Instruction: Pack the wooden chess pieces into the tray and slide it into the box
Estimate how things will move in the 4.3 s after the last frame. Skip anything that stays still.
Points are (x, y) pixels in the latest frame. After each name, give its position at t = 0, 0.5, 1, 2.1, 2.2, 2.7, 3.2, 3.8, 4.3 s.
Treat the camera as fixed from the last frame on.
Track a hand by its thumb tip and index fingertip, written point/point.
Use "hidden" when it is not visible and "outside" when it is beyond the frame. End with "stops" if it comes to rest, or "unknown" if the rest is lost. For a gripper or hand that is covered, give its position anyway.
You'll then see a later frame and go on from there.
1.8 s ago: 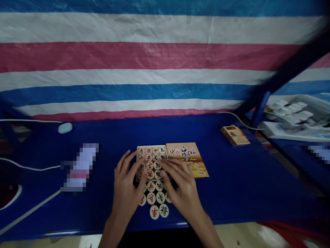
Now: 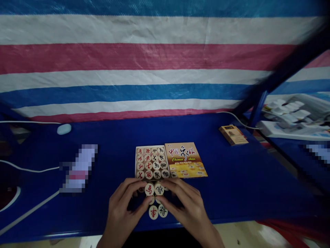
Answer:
red horse chess piece: (149, 189) (139, 165) stops
black cannon chess piece: (159, 188) (166, 164) stops
red chariot chess piece: (153, 212) (153, 212) (153, 212) (152, 207) (151, 194) (149, 179) (149, 180) (148, 157) (147, 157)
black general chess piece: (163, 211) (163, 211) (163, 211) (162, 203) (161, 190) (158, 179) (159, 179) (156, 157) (155, 157)
left hand: (147, 194)/(147, 185) (138, 173)/(138, 163) (136, 171)/(138, 162) (146, 209)/(149, 199) (146, 198)/(149, 188) (146, 184)/(148, 175) (147, 184)/(149, 176) (145, 160)/(146, 153) (138, 166)/(141, 157)
right hand: (163, 198)/(160, 185) (169, 170)/(167, 159) (170, 172)/(163, 161) (170, 210)/(165, 198) (168, 198)/(164, 186) (164, 186)/(161, 176) (164, 186)/(161, 175) (162, 160)/(159, 152) (169, 169)/(164, 160)

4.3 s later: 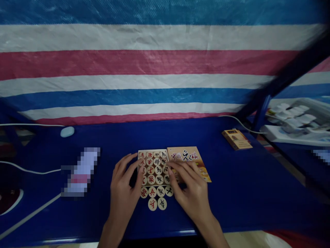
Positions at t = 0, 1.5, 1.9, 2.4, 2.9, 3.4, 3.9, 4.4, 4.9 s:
red cannon chess piece: (144, 193) (153, 191) (152, 193) (153, 194) (141, 161) stops
black advisor chess piece: (169, 191) (163, 191) (163, 194) (162, 193) (166, 159) (164, 161) stops
red soldier chess piece: (153, 204) (153, 204) (153, 204) (153, 204) (153, 204) (153, 204) (153, 204) (153, 212) (151, 184)
black soldier chess piece: (162, 203) (162, 203) (162, 203) (162, 203) (162, 203) (162, 203) (162, 203) (163, 210) (161, 183)
left hand: (140, 171)/(144, 162) (148, 197)/(153, 186) (148, 199)/(153, 184) (147, 199)/(152, 189) (139, 166)/(140, 160) (138, 165)/(142, 161) (145, 214)/(147, 202) (147, 215)/(151, 204) (148, 189)/(152, 177)
right hand: (172, 174)/(166, 165) (166, 198)/(164, 187) (165, 201)/(164, 189) (165, 202)/(163, 188) (169, 164)/(167, 155) (171, 166)/(165, 160) (168, 213)/(165, 202) (166, 214)/(163, 205) (164, 189)/(164, 180)

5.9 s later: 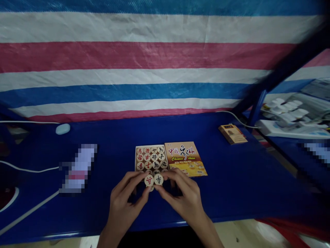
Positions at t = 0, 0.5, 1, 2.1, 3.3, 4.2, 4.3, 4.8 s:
red soldier chess piece: (149, 180) (140, 155) (146, 150) stops
black soldier chess piece: (158, 179) (162, 155) (155, 150) stops
left hand: (146, 185)/(149, 174) (139, 160)/(140, 152) (143, 149)/(147, 146) (146, 199)/(152, 189) (147, 192)/(149, 183) stops
right hand: (160, 186)/(161, 177) (164, 160)/(162, 151) (160, 151)/(156, 145) (164, 197)/(157, 186) (162, 196)/(161, 187) (161, 194)/(161, 183) stops

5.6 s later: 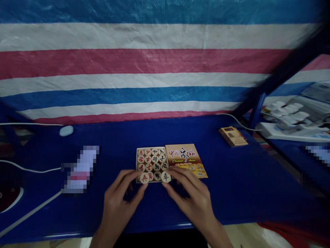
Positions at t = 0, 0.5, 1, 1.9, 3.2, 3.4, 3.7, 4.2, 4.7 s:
yellow Chinese chess box lid: (186, 160) (186, 160) (186, 160) (187, 171) (150, 165) stops
red soldier chess piece: (144, 178) (140, 151) stops
black soldier chess piece: (166, 177) (161, 150) stops
left hand: (142, 182)/(143, 173) (140, 154)/(141, 148) (139, 152)/(141, 149) (176, 223)/(182, 206) (133, 177)/(137, 164) (137, 152)/(142, 147) (140, 153)/(143, 148) (141, 170)/(141, 145) (140, 190)/(140, 146)
right hand: (170, 183)/(167, 172) (164, 153)/(160, 144) (165, 153)/(160, 151) (193, 195)/(199, 173) (169, 173)/(160, 159) (162, 156)/(155, 146) (161, 155)/(153, 146) (163, 169)/(159, 145) (167, 187)/(160, 149)

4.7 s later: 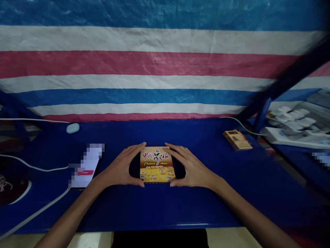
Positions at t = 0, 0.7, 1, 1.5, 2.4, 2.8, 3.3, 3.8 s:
yellow Chinese chess box lid: (157, 165) (157, 164) (157, 164) (157, 164) (157, 164) (159, 162) (198, 152) (193, 163)
right hand: (171, 186)/(165, 149) (174, 186)/(167, 148) (174, 188)/(171, 144) (174, 189)/(168, 146) (174, 189)/(170, 145) (174, 189)/(174, 141) (205, 174)/(213, 142) (195, 181)/(193, 157)

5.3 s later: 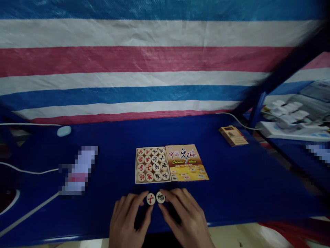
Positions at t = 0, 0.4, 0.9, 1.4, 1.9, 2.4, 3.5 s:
red horse chess piece: (141, 167) (141, 167) (141, 167) (141, 167) (141, 167) (141, 168) (134, 192)
black cannon chess piece: (164, 166) (164, 166) (164, 166) (164, 166) (164, 166) (164, 166) (176, 189)
red advisor chess piece: (151, 199) (152, 193) stops
black elephant chess piece: (160, 198) (160, 190) stops
red general chess piece: (150, 177) (150, 177) (149, 177) (141, 200) (142, 191) stops
black chariot chess piece: (158, 176) (158, 176) (158, 177) (169, 194) (167, 188) stops
left hand: (147, 205)/(149, 192) (146, 194)/(147, 182) (148, 180)/(146, 173) (141, 206)/(140, 191) (142, 196)/(141, 181) (140, 174)/(137, 167) (134, 197)/(132, 181)
right hand: (165, 205)/(160, 192) (167, 193)/(163, 181) (161, 179)/(161, 173) (173, 202)/(171, 189) (171, 198)/(169, 191) (168, 173)/(167, 164) (180, 197)/(179, 188)

